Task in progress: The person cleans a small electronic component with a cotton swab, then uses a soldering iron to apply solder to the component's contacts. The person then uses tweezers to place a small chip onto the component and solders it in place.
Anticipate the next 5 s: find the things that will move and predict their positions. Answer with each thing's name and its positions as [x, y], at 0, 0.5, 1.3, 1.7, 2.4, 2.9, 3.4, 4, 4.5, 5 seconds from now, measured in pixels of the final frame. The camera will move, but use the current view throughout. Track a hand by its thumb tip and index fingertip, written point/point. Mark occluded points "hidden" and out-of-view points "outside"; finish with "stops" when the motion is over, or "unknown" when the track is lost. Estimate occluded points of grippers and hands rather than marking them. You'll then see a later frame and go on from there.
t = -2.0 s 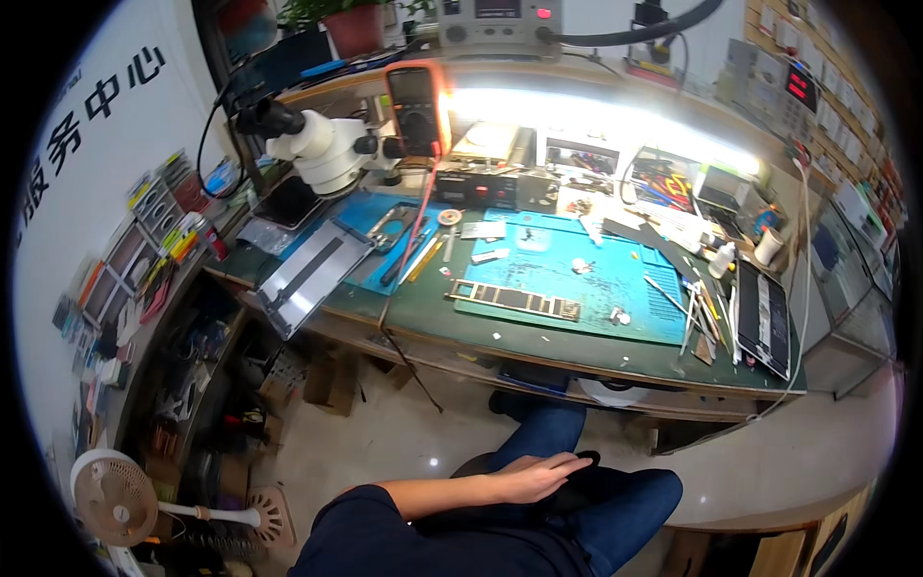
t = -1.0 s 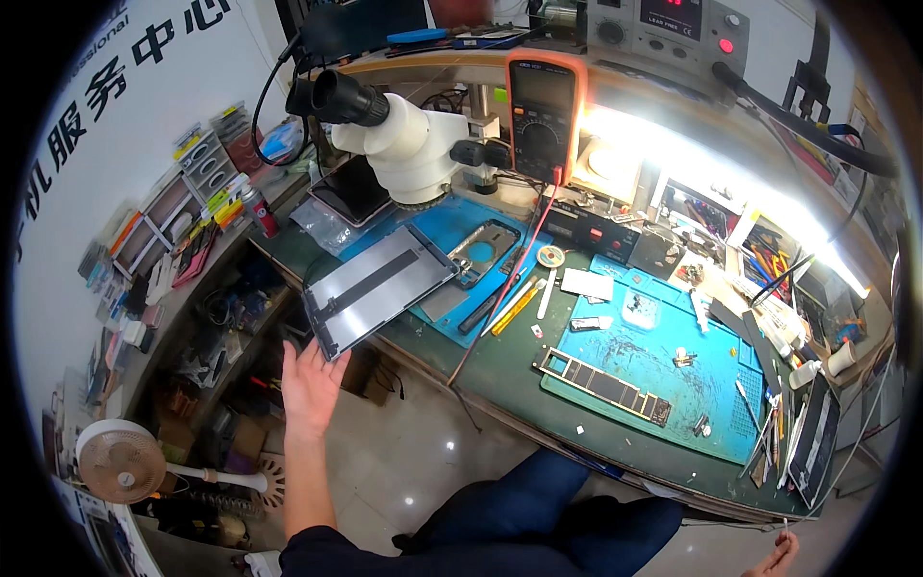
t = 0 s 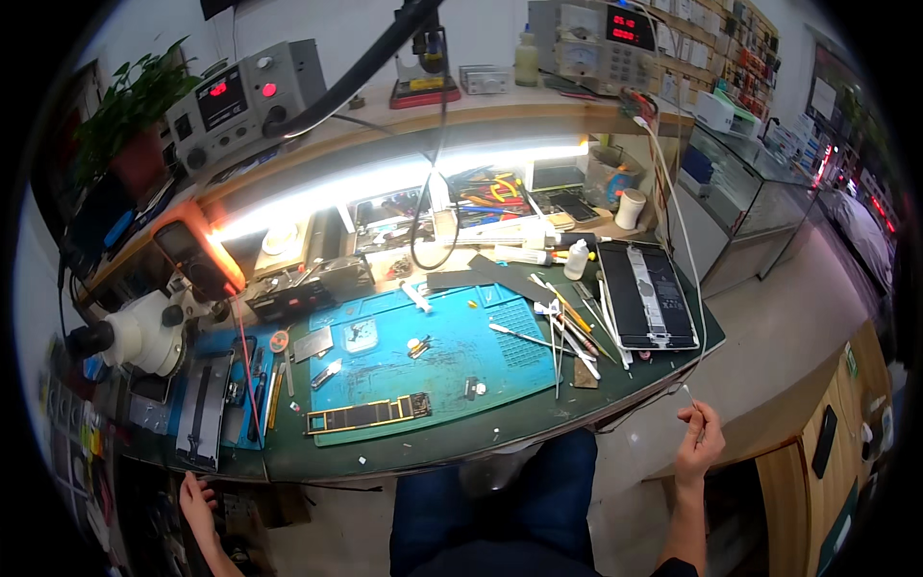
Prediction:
cotton swab: [691, 395] [639, 384] [547, 402] [541, 405] [539, 402] [542, 398] [471, 394] [457, 433] [451, 427] [454, 411]
small translucent squeeze bottle: [577, 260] [577, 260] [515, 386] [511, 386] [509, 386] [394, 309] stops
long narrow circuit board: [369, 414] [369, 414] [369, 414] [369, 414] [369, 414] [369, 414] [374, 421] [378, 433] stops
left hand: [186, 470]/[192, 470] [548, 295]/[538, 250] [484, 393]/[515, 361] [481, 388]/[512, 365] [479, 389]/[509, 367] [398, 315]/[383, 279] [407, 430]/[408, 396] [402, 446]/[408, 417] stops
right hand: [695, 414]/[691, 408] [656, 392]/[655, 389] [560, 407]/[562, 413] [552, 410]/[555, 415] [551, 407]/[555, 414] [555, 403]/[553, 404] [492, 402]/[483, 390] [487, 432]/[464, 419] [482, 422]/[459, 409] [481, 420]/[461, 406]

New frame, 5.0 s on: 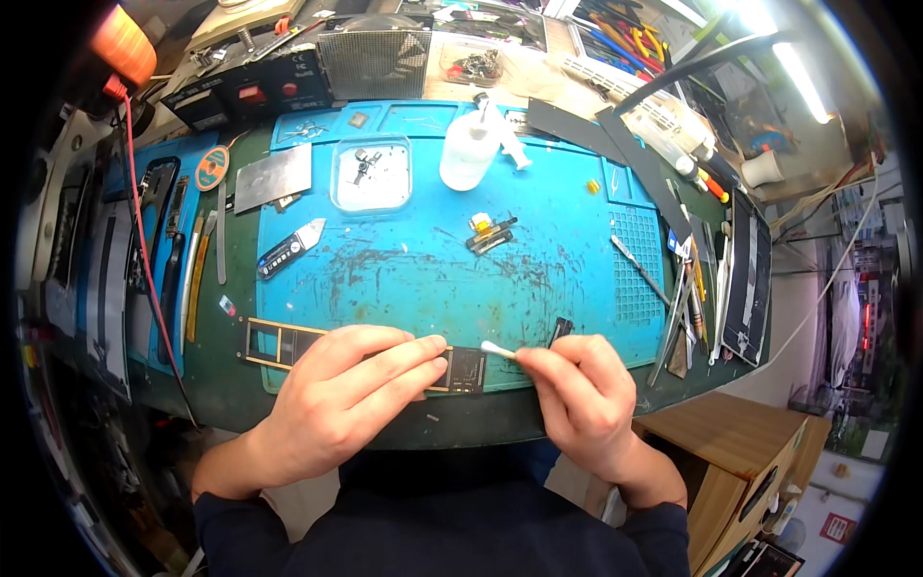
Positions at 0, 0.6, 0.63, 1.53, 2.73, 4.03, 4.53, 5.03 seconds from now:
cotton swab: [505, 352] [498, 366] [506, 344] [508, 386] [504, 353] [491, 393] [583, 315] [641, 302]
right hand: [539, 374]/[527, 357] [544, 372]/[528, 352] [545, 369]/[530, 347] [539, 387]/[533, 373] [540, 370]/[531, 351] [529, 380]/[520, 375] [598, 336]/[606, 319] [705, 302]/[713, 289]

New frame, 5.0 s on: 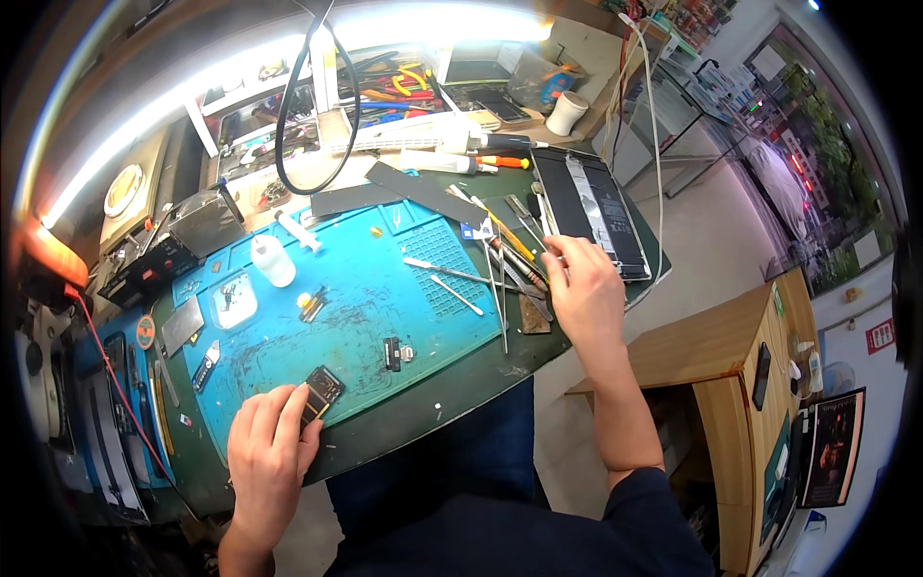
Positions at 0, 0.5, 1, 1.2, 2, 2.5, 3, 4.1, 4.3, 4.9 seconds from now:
long narrow circuit board: [291, 423] [289, 430] [289, 436] stops
gold-handled craft knife: [508, 234] [508, 234] [510, 239] [514, 244] [425, 411] [375, 421] stops
left hand: [310, 430]/[303, 389] [319, 430]/[309, 390] [327, 429]/[313, 390] [327, 429]/[312, 392] [327, 438]/[324, 397] [342, 437]/[331, 402] stops
right hand: [545, 259]/[548, 243] [543, 252]/[539, 233] [541, 251]/[543, 236] [538, 258]/[541, 246] [430, 414]/[418, 393] [385, 430]/[364, 400] [379, 435]/[366, 404] [377, 434]/[364, 403] [380, 431]/[358, 399] [380, 430]/[356, 397]

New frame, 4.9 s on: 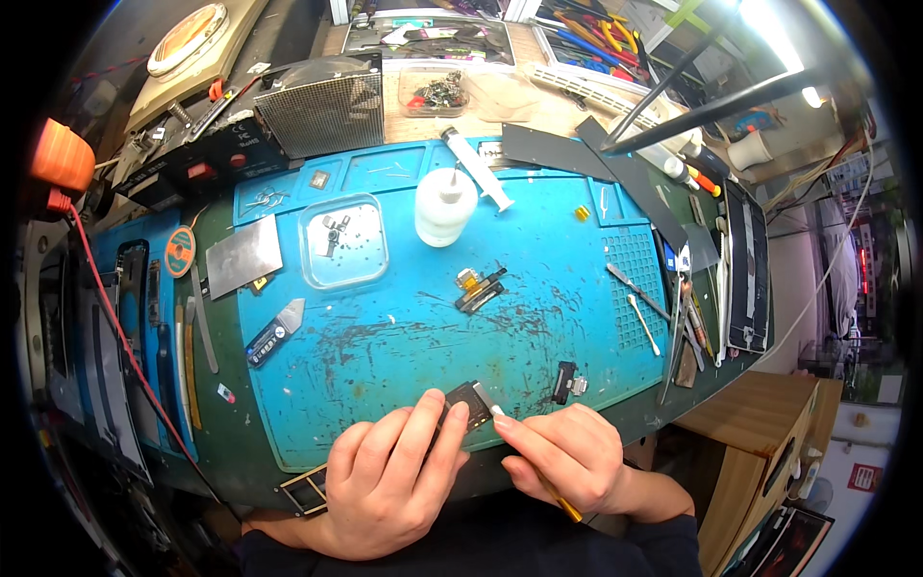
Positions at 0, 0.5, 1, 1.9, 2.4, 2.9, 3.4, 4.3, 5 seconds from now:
long narrow circuit board: [388, 451] [388, 450] [388, 450] [387, 452] [389, 451] [385, 448] [382, 455] [373, 432] [374, 431]
gold-handled craft knife: [541, 472] [541, 472] [541, 472] [540, 473] [574, 462] [605, 491] [593, 455] [582, 463] [582, 465]

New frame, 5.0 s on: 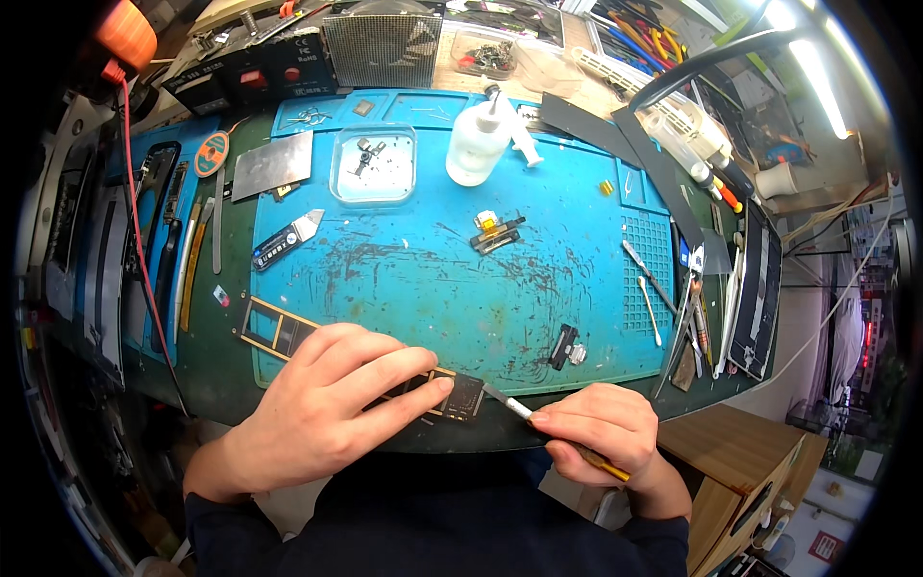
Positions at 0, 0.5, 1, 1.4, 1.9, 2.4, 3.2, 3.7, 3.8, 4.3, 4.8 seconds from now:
cotton swab: [650, 312] [650, 312] [650, 312] [650, 312] [633, 315] [500, 378] [496, 414] [492, 394] [493, 413] [632, 311] [638, 301]
long narrow circuit board: [362, 364] [363, 364] [359, 360] [361, 362] [367, 367] [362, 372] [361, 373] [360, 372] [360, 372] [361, 363] [377, 324]
gold-handled craft knife: [568, 440] [567, 436] [619, 394] [623, 331] stops
right hand: [545, 436]/[536, 418] [543, 437]/[537, 413] [595, 386]/[606, 369] [684, 324]/[695, 306] [637, 345]/[636, 318] [541, 403]/[522, 382] [537, 413]/[520, 395] [537, 405]/[521, 385] [534, 408]/[520, 390] [633, 340]/[637, 323] [606, 328]/[618, 301]

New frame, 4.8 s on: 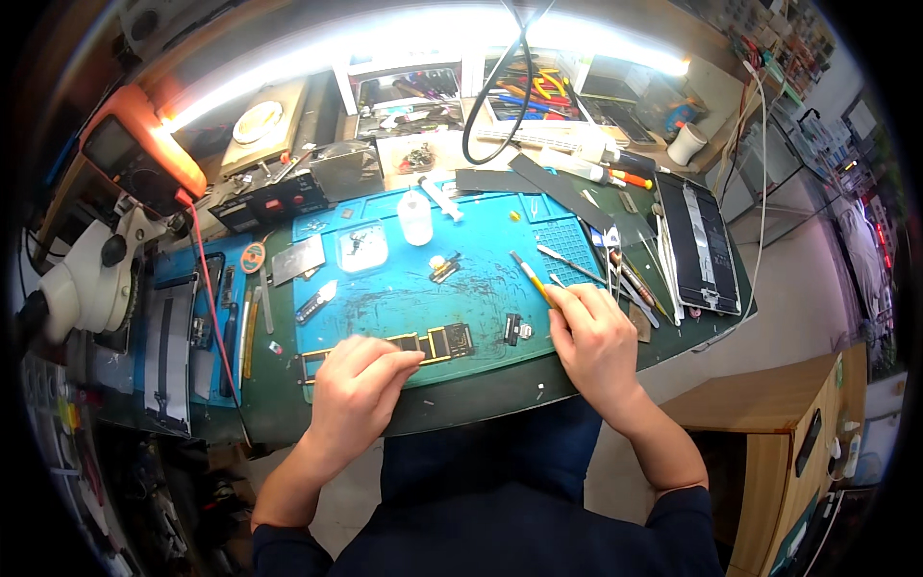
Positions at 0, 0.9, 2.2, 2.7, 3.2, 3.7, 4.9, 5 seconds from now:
long narrow circuit board: [385, 355] [370, 366] stops
small black flex connector: [516, 329] [515, 329] hidden [564, 320] [511, 336] [513, 349] [491, 333] [491, 336]
thin rectangular metal plate: [297, 258] [297, 258] [306, 256] [464, 318] [498, 326] [498, 334] [488, 322] [487, 321]
left hand: [409, 370]/[413, 355] [366, 385]/[374, 354] [286, 276]/[294, 250] [412, 321]/[431, 290] [485, 392]/[491, 347] [503, 403]/[502, 358] [471, 388]/[480, 341] [472, 389]/[481, 344]
right hand: [553, 315]/[551, 290] [526, 340]/[538, 323] [530, 343]/[522, 331] [571, 330]/[574, 316] [527, 373]/[528, 349] [537, 377]/[531, 351] [526, 371]/[514, 342] [525, 371]/[513, 342]

